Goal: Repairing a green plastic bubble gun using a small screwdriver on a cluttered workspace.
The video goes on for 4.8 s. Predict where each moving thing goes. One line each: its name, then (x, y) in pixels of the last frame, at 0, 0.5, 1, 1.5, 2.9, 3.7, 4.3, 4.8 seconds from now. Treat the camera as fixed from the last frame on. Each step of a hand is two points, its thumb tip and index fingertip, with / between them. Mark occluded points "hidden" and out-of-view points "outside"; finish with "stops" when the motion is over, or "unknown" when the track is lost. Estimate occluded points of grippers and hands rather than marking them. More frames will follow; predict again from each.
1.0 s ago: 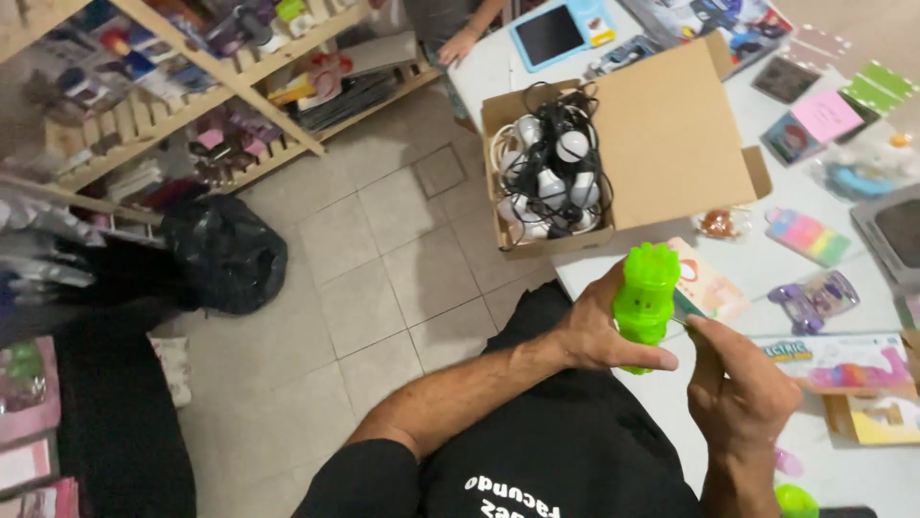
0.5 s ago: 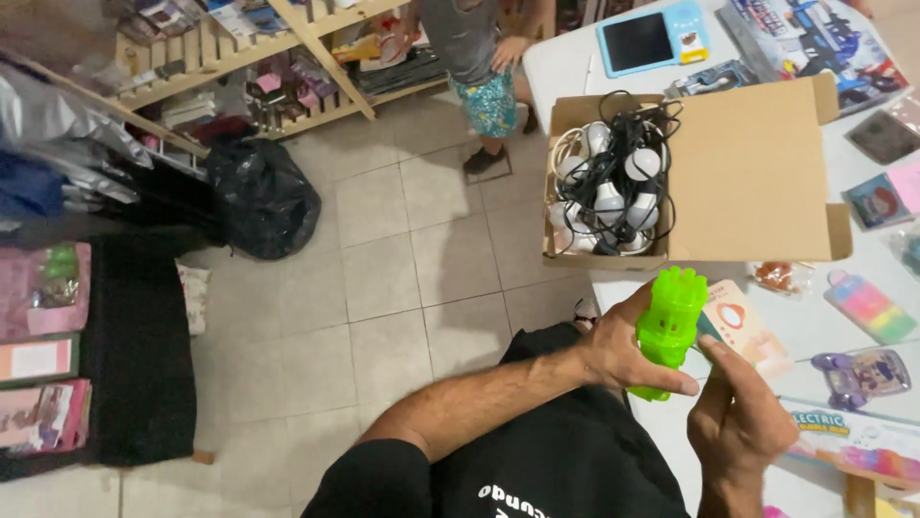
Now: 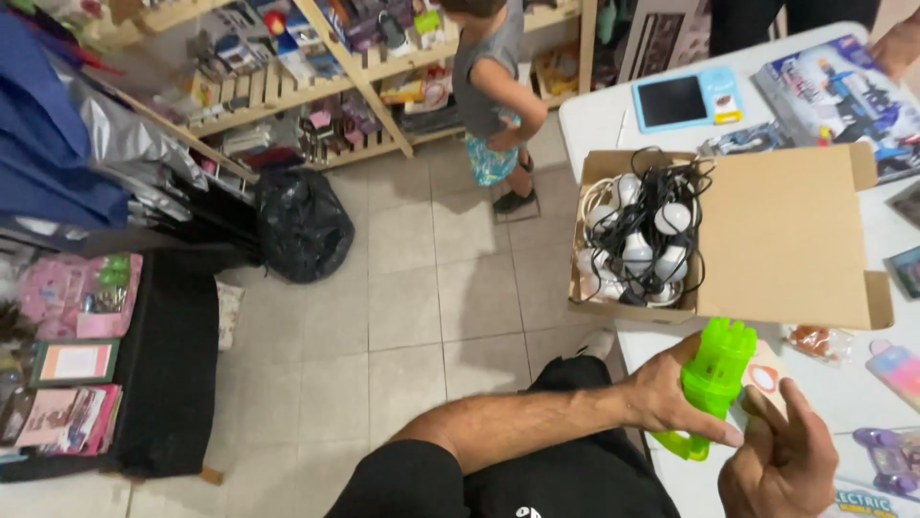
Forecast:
green plastic bubble gun: (712, 386) (702, 339) (648, 314) (753, 399) (773, 453) (765, 465) (774, 468) (770, 479)
small metal screwdriver: hidden hidden hidden hidden (763, 507) (810, 513) (794, 508) (790, 517)
left hand: (733, 437)/(750, 345) (723, 381)/(730, 317) (661, 342)/(680, 285) (749, 441)/(777, 379) (758, 473)/(797, 455) (738, 490)/(800, 477) (746, 492)/(798, 488) (750, 490)/(780, 474)
right hand: (766, 418)/(788, 388) (752, 372)/(761, 336) (700, 351)/(716, 301) (742, 471)/(767, 443) (769, 517)/(764, 510) (781, 495)/(806, 515) (775, 505)/(792, 517) (763, 506)/outside

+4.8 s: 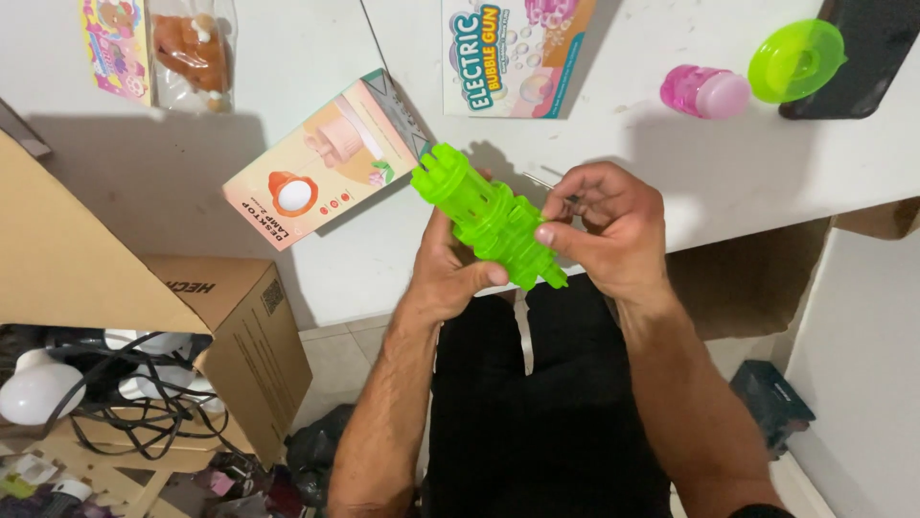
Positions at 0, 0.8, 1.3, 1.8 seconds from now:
small metal screwdriver: (548, 186) (549, 183) (576, 198) (620, 193)
left hand: (509, 281)/(484, 179) (537, 307)/(512, 187) (548, 291)/(509, 196) (505, 256)/(472, 177)
right hand: (536, 236)/(558, 193) (535, 225)/(555, 187) (549, 172)/(560, 192) (567, 234)/(628, 221)

